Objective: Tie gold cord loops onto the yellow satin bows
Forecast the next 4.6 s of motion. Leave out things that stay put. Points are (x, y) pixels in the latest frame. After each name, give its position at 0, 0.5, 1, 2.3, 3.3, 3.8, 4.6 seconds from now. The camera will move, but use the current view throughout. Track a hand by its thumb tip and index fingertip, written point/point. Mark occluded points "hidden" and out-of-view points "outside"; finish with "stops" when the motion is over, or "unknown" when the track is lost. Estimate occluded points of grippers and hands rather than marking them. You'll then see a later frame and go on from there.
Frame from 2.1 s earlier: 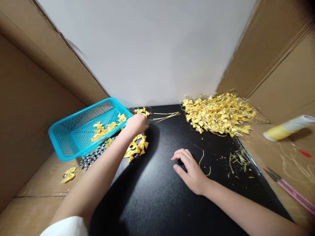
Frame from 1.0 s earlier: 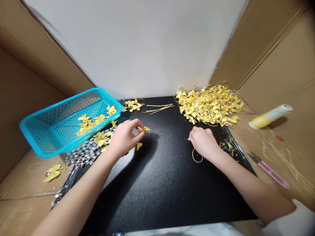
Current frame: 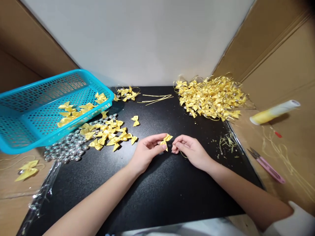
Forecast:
yellow satin bow: (166, 142) (170, 145) (166, 142) (168, 144) (169, 146) stops
gold cord piece: (182, 153) (203, 152) stops
left hand: (168, 146)/(166, 136) (171, 150)/(170, 140) (168, 145)/(165, 134) (170, 150)/(169, 140) stops
right hand: (174, 144)/(173, 146) (175, 149)/(173, 152) (176, 148)/(175, 150) (175, 149)/(174, 152) stops

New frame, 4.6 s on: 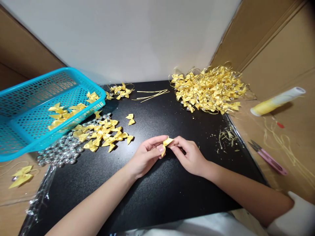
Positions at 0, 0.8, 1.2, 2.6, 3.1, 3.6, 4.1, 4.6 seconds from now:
left hand: (166, 150)/(167, 139) (166, 150)/(166, 139) (165, 151)/(166, 139) (167, 150)/(168, 142) (167, 151)/(166, 143) (169, 152)/(167, 144) (165, 147)/(166, 139) (171, 153)/(172, 141)
right hand: (172, 147)/(171, 151) (172, 147)/(171, 151) (172, 147)/(171, 151) (169, 148)/(171, 154) (170, 149)/(169, 153) (169, 149)/(170, 154) (175, 146)/(174, 144) (170, 147)/(168, 149)

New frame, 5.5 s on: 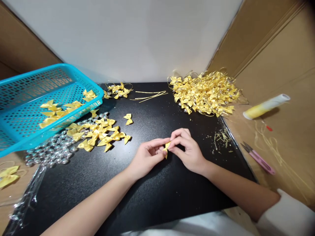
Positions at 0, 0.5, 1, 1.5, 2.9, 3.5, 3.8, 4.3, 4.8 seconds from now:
yellow satin bow: (166, 149) (169, 147) (158, 140) (158, 140) (158, 140) (158, 140) (159, 142) (164, 146) (167, 144)
gold cord piece: hidden (188, 135) (171, 133) (169, 133) (167, 143) (164, 145) (153, 139) (151, 140) (163, 141)
small silver bell: hidden hidden hidden (65, 163) (165, 147) (167, 148) (165, 144) (165, 144) (167, 146)
left hand: (170, 153)/(172, 142) (170, 151)/(175, 142) (154, 141)/(155, 130) (73, 165)/(77, 158) (166, 148)/(165, 144) (164, 149)/(166, 148) (151, 142)/(152, 139) (139, 137)/(140, 134) (165, 154)/(170, 146)
right hand: (169, 146)/(169, 150) (211, 119)/(211, 121) (187, 130)/(187, 132) (180, 133)/(182, 134) (168, 149)/(168, 152) (162, 154)/(160, 147) (165, 148)/(163, 144) (164, 147)/(162, 142) (167, 156)/(165, 157)

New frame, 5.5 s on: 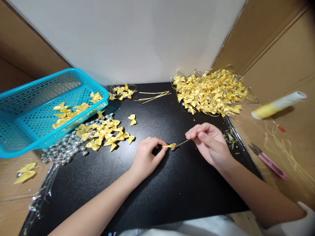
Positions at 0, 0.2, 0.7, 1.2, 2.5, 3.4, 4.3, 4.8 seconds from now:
yellow satin bow: (170, 146) (169, 144) (167, 143) (167, 149) (167, 145) (167, 146) (166, 145) (163, 145)
gold cord piece: (183, 143) (180, 144) (176, 146) (177, 151) (170, 149) (170, 149) stops
right hand: (199, 134)/(198, 136) (190, 138)/(190, 142) (177, 148)/(184, 158) (178, 153)/(185, 162) (173, 152)/(186, 158) (172, 152)/(185, 159) (171, 151)/(185, 159) (169, 151)/(182, 160)

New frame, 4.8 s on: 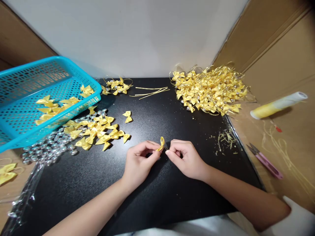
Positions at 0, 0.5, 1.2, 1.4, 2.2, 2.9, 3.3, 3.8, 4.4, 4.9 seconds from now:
yellow satin bow: (161, 145) (160, 144) (165, 149) (165, 149) (167, 150) (165, 149) (164, 153) (161, 151) (162, 150) (164, 150)
gold cord piece: (165, 150) (164, 148) hidden hidden (178, 143) (182, 133) (178, 136) stops
small silver bell: hidden hidden hidden hidden hidden (167, 151) (164, 152) (158, 152) (158, 149) (161, 152)
left hand: (162, 151)/(162, 153) (162, 148)/(159, 149) (163, 152)/(163, 155) (162, 152)/(163, 156) (165, 153)/(166, 158) (165, 150)/(161, 152) (166, 152)/(166, 151) (159, 146)/(166, 146) stops
right hand: (167, 151)/(180, 161) (167, 151)/(178, 161) (167, 152)/(176, 163) (166, 152)/(171, 163) (180, 135)/(179, 141) (202, 117)/(204, 114) (193, 115)/(196, 116) (192, 116)/(194, 118) (189, 119)/(189, 118) (190, 118)/(190, 117)

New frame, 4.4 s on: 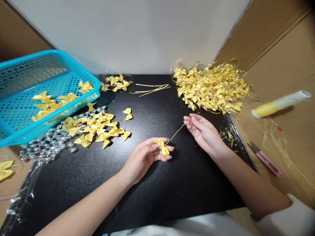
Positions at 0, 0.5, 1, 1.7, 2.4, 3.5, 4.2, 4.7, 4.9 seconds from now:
yellow satin bow: (163, 147) (165, 147) (165, 148) (167, 151) (167, 149) (168, 151) (167, 149) stops
small silver bell: (159, 147) (162, 150) (163, 150) (164, 153) (164, 150) (164, 152) (162, 149) (164, 148) (163, 151)
left hand: (161, 145)/(167, 142) (164, 148)/(167, 144) (169, 155)/(168, 146) (172, 157)/(170, 150) (167, 154)/(161, 136) (168, 152)/(168, 148) (168, 152)/(168, 147) (166, 151)/(164, 146) (165, 151)/(164, 147)
right hand: (190, 117)/(190, 116) (191, 116)/(192, 115) (191, 117)/(191, 116) (195, 113)/(197, 114) (192, 115)/(193, 115) (192, 116)/(191, 116) (194, 114)/(194, 115) (198, 113)/(196, 115) (194, 115)/(193, 116)

